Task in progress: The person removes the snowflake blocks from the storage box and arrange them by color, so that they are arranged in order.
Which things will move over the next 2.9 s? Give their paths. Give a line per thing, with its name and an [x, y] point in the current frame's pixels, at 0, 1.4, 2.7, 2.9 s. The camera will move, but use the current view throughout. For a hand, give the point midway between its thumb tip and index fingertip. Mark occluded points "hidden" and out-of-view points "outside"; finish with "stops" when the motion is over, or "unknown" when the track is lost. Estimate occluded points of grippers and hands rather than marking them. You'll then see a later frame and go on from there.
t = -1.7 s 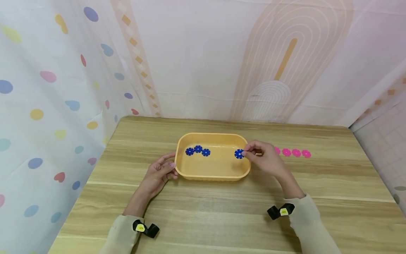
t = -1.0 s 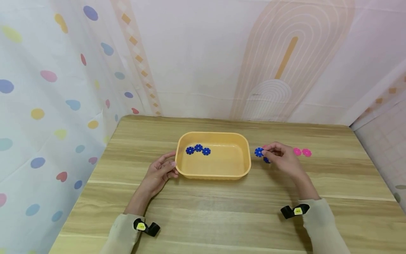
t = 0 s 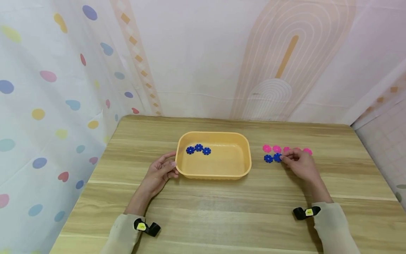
right hand: [272, 156] [259, 150] [217, 142] [212, 143]

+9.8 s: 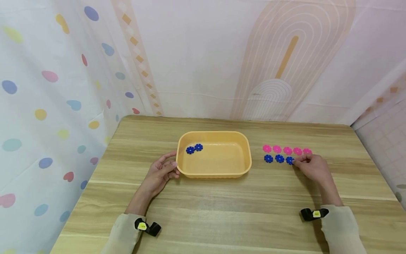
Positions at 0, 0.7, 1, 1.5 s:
right hand: [284, 162] [275, 152] [267, 148] [250, 143]

